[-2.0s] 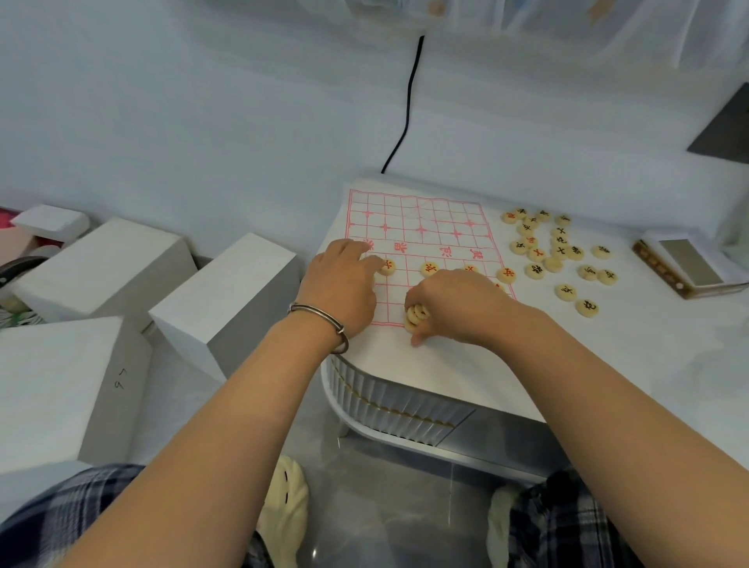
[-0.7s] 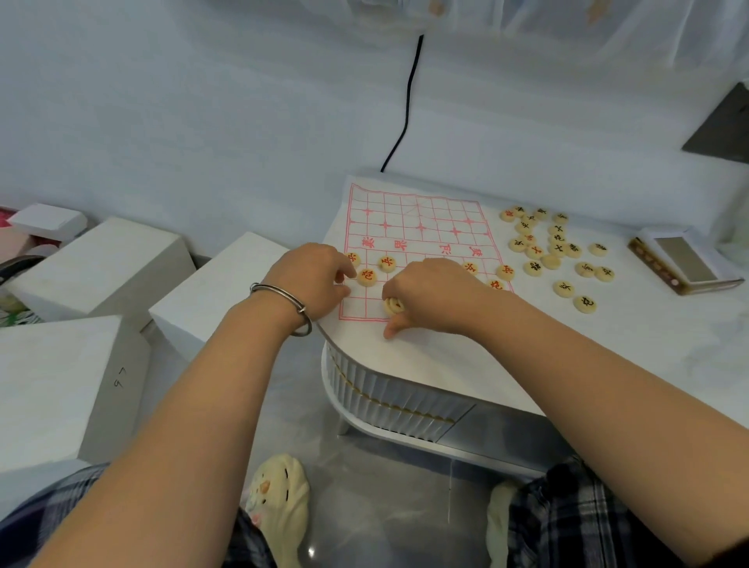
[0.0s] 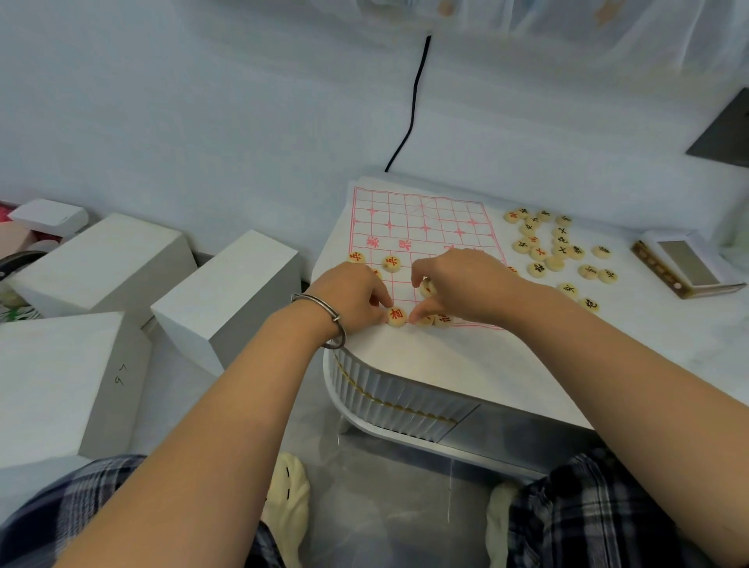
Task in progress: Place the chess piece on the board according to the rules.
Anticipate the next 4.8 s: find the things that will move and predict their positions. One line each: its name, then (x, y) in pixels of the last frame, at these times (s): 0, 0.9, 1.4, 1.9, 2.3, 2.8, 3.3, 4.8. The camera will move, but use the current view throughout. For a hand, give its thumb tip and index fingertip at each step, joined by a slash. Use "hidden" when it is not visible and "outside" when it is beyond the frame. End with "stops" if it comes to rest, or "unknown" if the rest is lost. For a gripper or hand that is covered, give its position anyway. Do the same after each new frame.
red horse chess piece: (427, 286) (409, 282) (374, 316) stops
red chariot chess piece: hidden hidden (431, 267) (440, 270) (418, 273) (410, 280) (368, 282) (349, 314)
left hand: (391, 304)/(396, 297) (404, 274)/(397, 290) (372, 301)/(365, 315) (366, 290)/(355, 306) (394, 259)/(392, 268) (407, 269)/(398, 283) (369, 274)/(361, 279) (457, 225)/(457, 234)
right hand: (401, 311)/(408, 274) (391, 305)/(408, 267) (430, 259)/(433, 264) (430, 276)/(425, 273) (419, 275)/(417, 264) (416, 275)/(408, 270) (404, 268)/(397, 262) (493, 257)/(471, 251)

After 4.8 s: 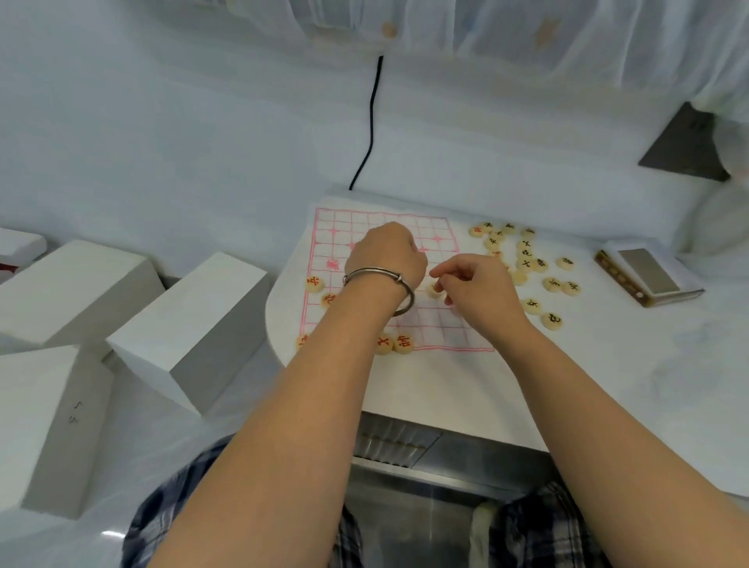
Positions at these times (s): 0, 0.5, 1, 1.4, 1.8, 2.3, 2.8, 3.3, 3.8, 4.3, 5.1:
red elephant chess piece: (476, 231) (476, 231) (476, 231) (476, 231) (476, 231) (501, 228) hidden hidden hidden hidden hidden
red horse chess piece: (495, 254) (495, 254) (495, 254) (495, 254) (495, 254) (495, 254) (495, 254) (494, 238) (539, 201) hidden hidden
red advisor chess piece: (501, 268) (501, 268) (501, 268) (501, 268) (501, 268) (501, 268) (501, 268) (501, 268) (501, 268) (500, 267) (504, 331)
left hand: (413, 247)/(414, 255) (469, 238)/(468, 243) (481, 260)/(473, 233) (478, 255)/(468, 230) (465, 244)/(453, 221) (472, 245)/(460, 223) (476, 253)/(466, 232) (476, 250)/(466, 229) (475, 249)/(465, 228) (477, 251)/(467, 230) (449, 274)/(450, 249)
right hand: (451, 277)/(428, 272) (508, 259)/(497, 239) (528, 242)/(515, 240) (518, 243)/(502, 239) (493, 219)/(478, 210) (504, 229)/(498, 222) (505, 253)/(496, 244) (501, 238)/(488, 234) (537, 207)/(530, 196) (500, 270)/(493, 264) (508, 335)/(494, 324)

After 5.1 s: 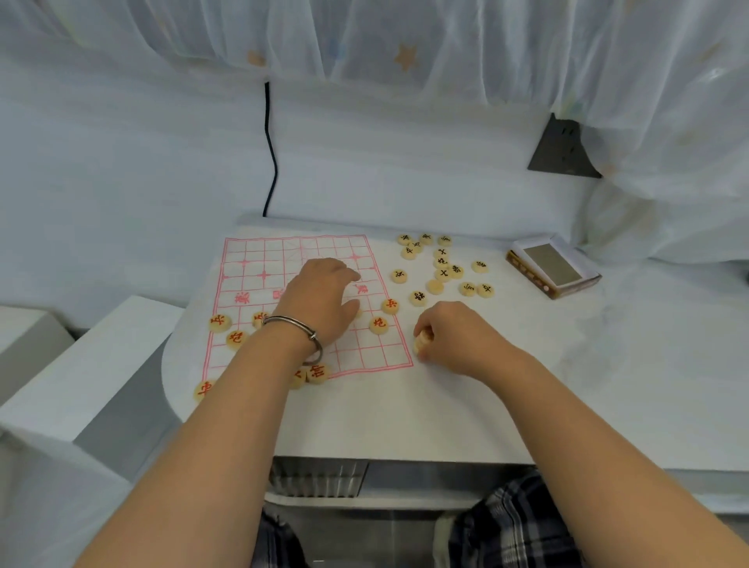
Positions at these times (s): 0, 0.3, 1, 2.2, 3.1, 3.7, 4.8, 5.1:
red advisor chess piece: (421, 343) (412, 347) (416, 360) (432, 350) stops
red chariot chess piece: (435, 286) (435, 286) (435, 286) (458, 282) (409, 335) (413, 361) stops
left hand: (358, 294)/(359, 268) (369, 327)/(370, 296) (409, 376)/(418, 346) (423, 336)/(431, 305) (360, 303)/(377, 287) (377, 312)/(388, 306) (372, 372)/(385, 375) (387, 377)/(397, 380)
right hand: (424, 347)/(413, 337) (416, 354)/(403, 339) (434, 363)/(432, 339) (458, 291)/(455, 288) (401, 343)/(397, 324) (433, 314)/(419, 297) (429, 330)/(416, 316) (465, 324)/(462, 331)

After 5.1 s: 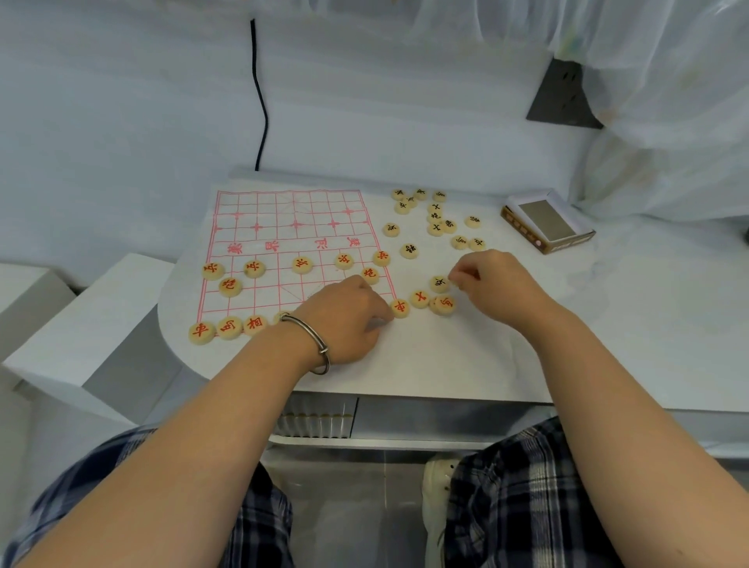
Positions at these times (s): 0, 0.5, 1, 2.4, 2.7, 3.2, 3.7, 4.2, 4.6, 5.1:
red elephant chess piece: (445, 303) (450, 290) (391, 288) (356, 313) stops
red horse chess piece: (439, 307) (439, 307) (386, 295) (377, 312) stops
red advisor chess piece: (420, 299) (420, 299) (420, 299) (420, 299) (419, 290) (330, 311) stops
black general chess piece: (410, 249) (410, 249) (410, 249) (410, 249) (410, 249) (410, 249) (410, 249) (410, 249) (410, 249) (375, 222)
left hand: (375, 323)/(386, 326) (377, 313)/(388, 314) (326, 294)/(338, 281) (342, 306)/(359, 296) (337, 297)/(353, 286) (272, 293)/(307, 286) (296, 290)/(318, 282) (356, 257)/(373, 244) (399, 253)/(415, 242) (364, 219)/(372, 204)
right hand: (453, 273)/(450, 281) (447, 298)/(445, 290) (383, 291)/(382, 281) (426, 278)/(410, 267) (420, 290)/(413, 280) (321, 312)/(321, 297) (325, 299)/(328, 280) (408, 271)/(421, 245) (424, 291)/(439, 263) (401, 240)/(407, 229)

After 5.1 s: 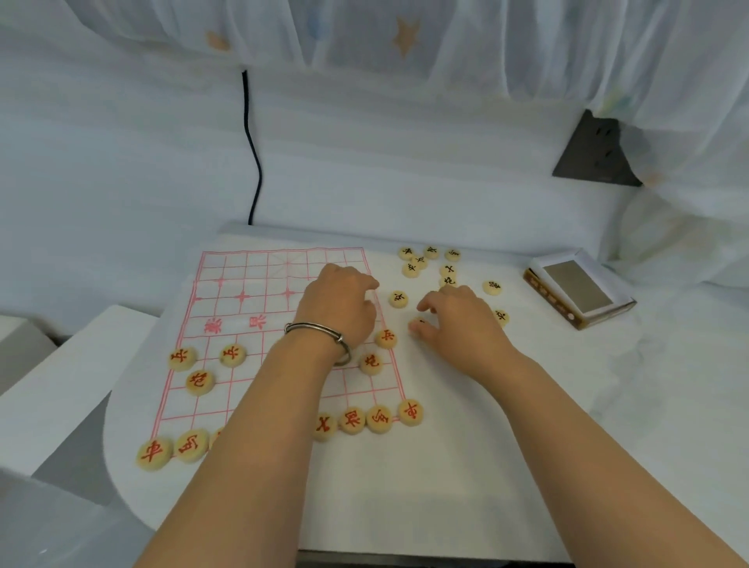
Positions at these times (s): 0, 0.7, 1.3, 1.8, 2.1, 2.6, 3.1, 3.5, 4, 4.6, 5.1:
black general chess piece: (381, 292) (328, 248) (288, 245) (289, 248) (289, 248) (289, 248) (289, 248) (289, 248) hidden hidden hidden
left hand: (366, 293)/(377, 273) (269, 294)/(277, 269) (280, 295)/(282, 282) (292, 295)/(296, 258) (315, 312)/(306, 266) (318, 245)/(321, 223) (315, 170)/(302, 161) (246, 171)/(262, 167) (269, 214)/(295, 200) (337, 232)/(368, 226) (344, 246)/(371, 236)
right hand: (410, 316)/(418, 300) (324, 246)/(327, 242) (281, 249)/(296, 247) (333, 257)/(342, 260) (360, 273)/(367, 264) (358, 236)/(352, 231) (375, 191)/(374, 189) (303, 203)/(320, 203) (319, 242)/(340, 233) (374, 264)/(392, 254) (394, 269)/(406, 257)

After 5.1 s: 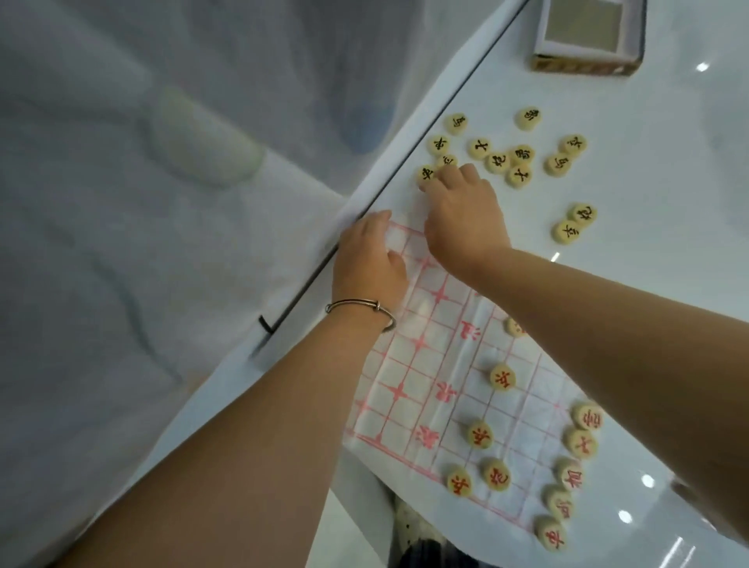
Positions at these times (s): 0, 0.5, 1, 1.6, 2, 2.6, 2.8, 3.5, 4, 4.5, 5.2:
black chariot chess piece: (427, 174) (438, 150) hidden hidden hidden hidden hidden (407, 240) (323, 353) (302, 395) (300, 406)
black chariot chess piece: (439, 144) (439, 144) (439, 144) (439, 144) (448, 142) (409, 177) (391, 211) (389, 221) stops
left hand: (386, 248)/(385, 206) (385, 238)/(388, 197) (381, 238)/(378, 193) (381, 246)/(380, 204) (386, 239)/(386, 194) (358, 257)/(359, 217) (348, 269)/(357, 238) (329, 292)/(345, 261) (255, 411)/(273, 371) stops
right hand: (449, 212)/(432, 184) (458, 166)/(439, 150) (444, 133)/(430, 123) (448, 102)/(452, 101) (468, 132)/(445, 126) (410, 173)/(403, 150) (398, 212)/(378, 191) (395, 252)/(394, 225) (322, 360)/(311, 334) (297, 407)/(298, 379) (292, 408)/(302, 368)

